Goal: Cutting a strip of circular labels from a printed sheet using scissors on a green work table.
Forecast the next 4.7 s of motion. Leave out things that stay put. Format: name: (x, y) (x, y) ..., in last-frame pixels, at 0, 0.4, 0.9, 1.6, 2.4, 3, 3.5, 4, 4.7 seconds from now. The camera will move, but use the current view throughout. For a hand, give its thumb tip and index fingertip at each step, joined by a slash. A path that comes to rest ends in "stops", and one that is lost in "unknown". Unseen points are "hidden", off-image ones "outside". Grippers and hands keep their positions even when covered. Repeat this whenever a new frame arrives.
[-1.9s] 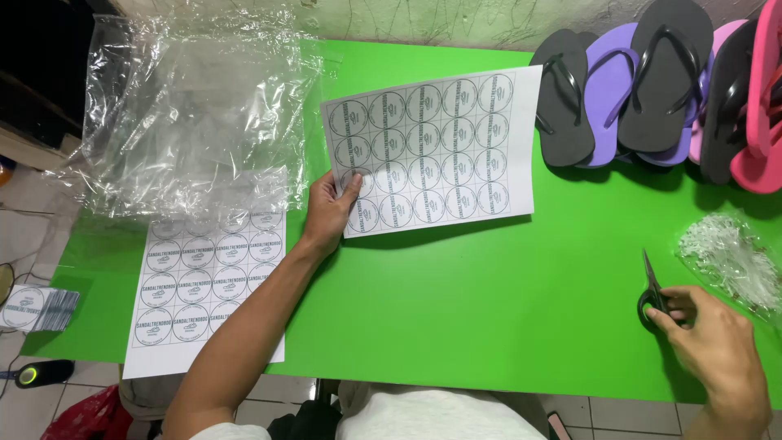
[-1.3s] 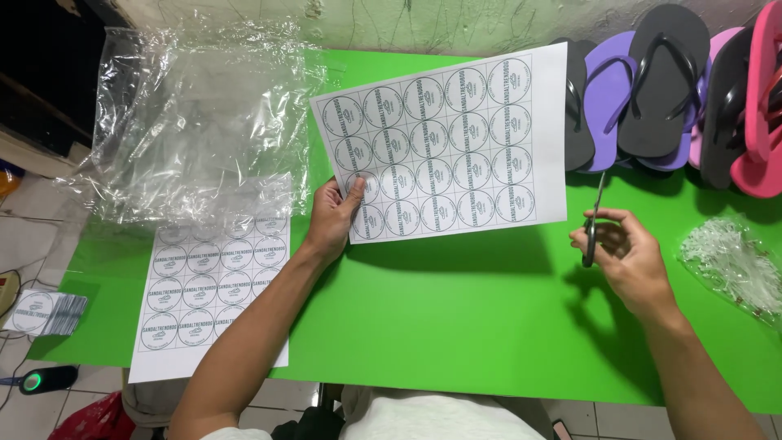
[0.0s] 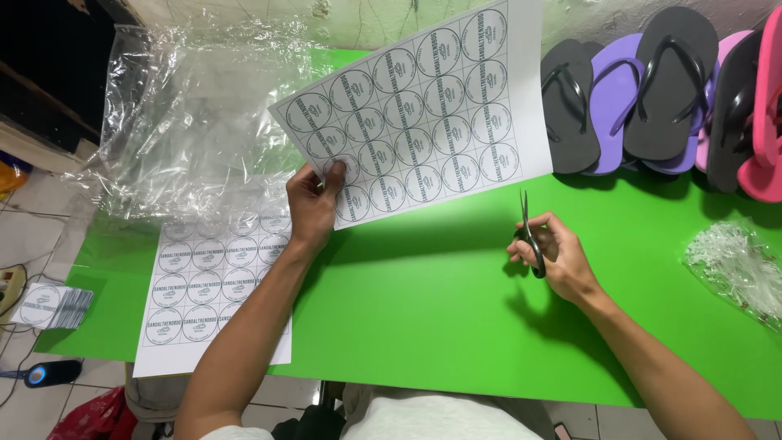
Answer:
black-handled scissors: (528, 235) (517, 237) (514, 241) (507, 242) (510, 239) stops
left hand: (342, 162)/(346, 168) (335, 157)/(340, 164) (332, 156)/(336, 171) (328, 159)/(332, 177) (329, 162)/(336, 176) (334, 160)/(338, 179) (327, 160)/(332, 177) stops
right hand: (517, 246)/(521, 227) (504, 249)/(502, 228) (501, 251)/(495, 235) (494, 252)/(492, 236) stops

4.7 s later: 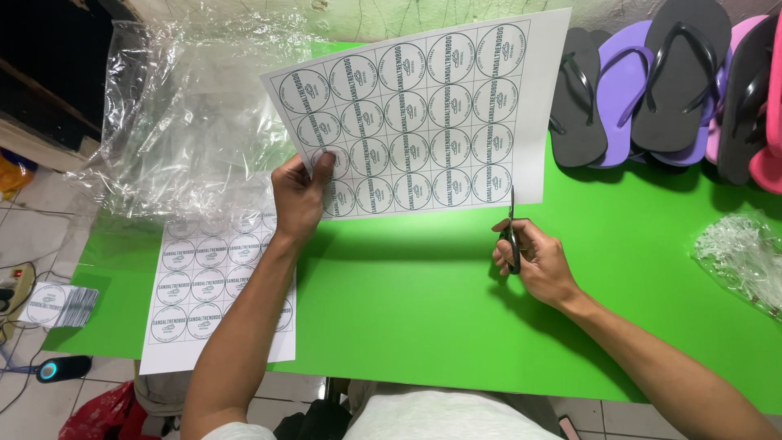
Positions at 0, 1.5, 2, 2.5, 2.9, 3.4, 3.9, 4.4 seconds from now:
white sheet of printed circular labels: (419, 130) (426, 138) (433, 142) (435, 143) (434, 142) (435, 142) (426, 141) (428, 150)
left hand: (328, 157)/(330, 175) (338, 161)/(339, 177) (342, 166)/(341, 180) (346, 167)/(343, 183) (342, 169)/(343, 182) (346, 167)/(345, 180) (342, 162)/(344, 176) (343, 168)/(346, 178)

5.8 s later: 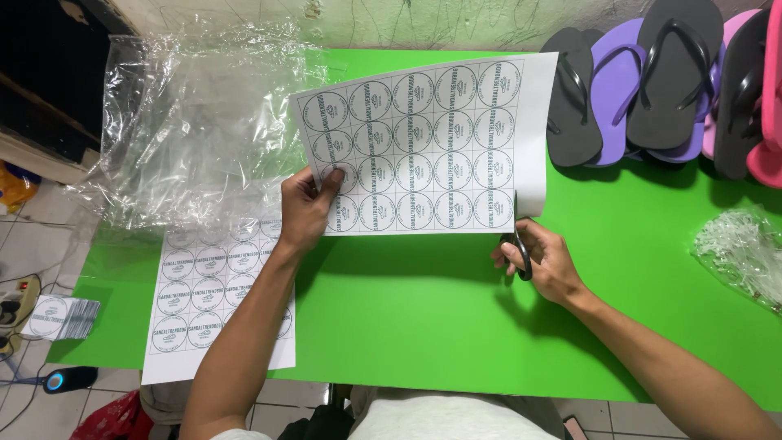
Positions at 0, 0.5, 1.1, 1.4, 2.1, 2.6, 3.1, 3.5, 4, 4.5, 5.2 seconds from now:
white sheet of printed circular labels: (424, 153) (429, 160) stops
left hand: (341, 174)/(343, 185) (348, 170)/(351, 178) (354, 179)/(356, 188) (356, 184)/(357, 183) (358, 181)/(355, 191) (350, 178)/(348, 194) (353, 177)/(357, 189) (350, 188)/(353, 195) (355, 179)/(360, 186) stops

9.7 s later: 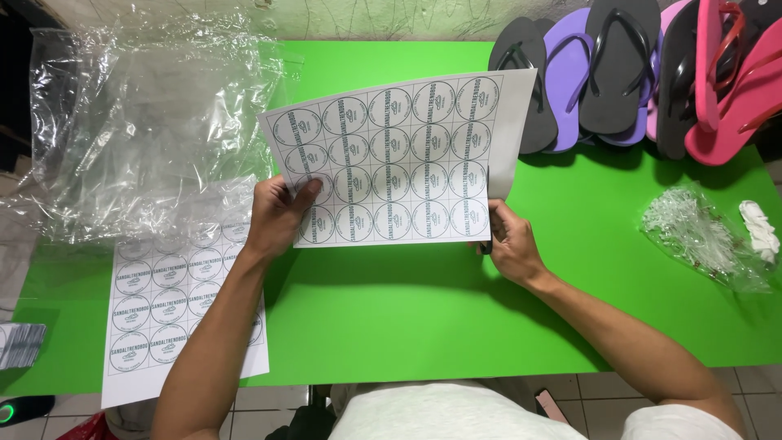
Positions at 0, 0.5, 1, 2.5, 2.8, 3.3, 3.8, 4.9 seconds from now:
white sheet of printed circular labels: (400, 163) (399, 162) (394, 168) (391, 200) (389, 192) (386, 165) (381, 160) (385, 168)
black-handled scissors: (490, 220) (488, 216) (484, 218) (482, 229) (474, 220) (480, 218) (484, 226) (488, 219)
left hand: (316, 186)/(316, 199) (315, 187)/(315, 197) (320, 187)/(322, 184) (320, 193)/(323, 186) (317, 192)/(325, 184) (303, 176)/(312, 171) (300, 166)/(305, 164) (307, 168)/(311, 170)
right hand: (472, 225)/(471, 215) (474, 223)/(470, 214) (471, 228)/(468, 219) (465, 234)/(463, 229) (464, 229)/(464, 231) (471, 230)/(467, 237) (480, 236)/(467, 240) (481, 230)/(469, 222)

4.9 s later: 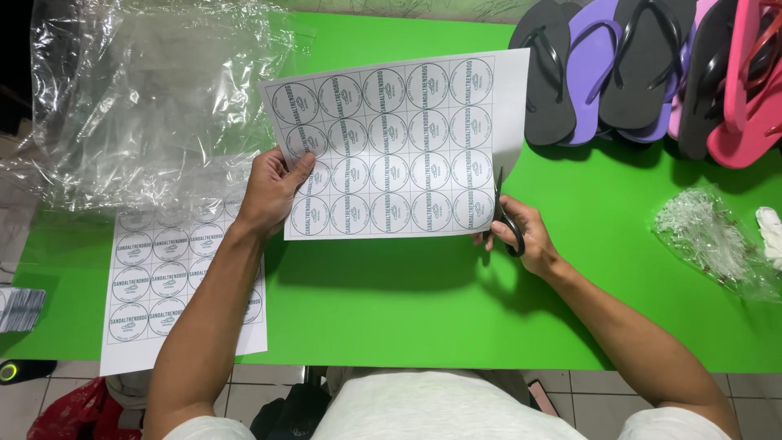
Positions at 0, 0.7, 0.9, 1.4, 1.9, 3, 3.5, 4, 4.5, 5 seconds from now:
white sheet of printed circular labels: (397, 152) (413, 167) (414, 168) (414, 164) (416, 166) (412, 164) (417, 173) stops
left hand: (316, 147)/(320, 150) (328, 166)/(335, 163) (330, 162)/(338, 162) (325, 166)/(334, 167) (329, 166)/(337, 166) (328, 163)/(335, 163) (329, 169)/(337, 170) (327, 170)/(334, 170) (332, 164)/(341, 162) (325, 170)/(332, 169)

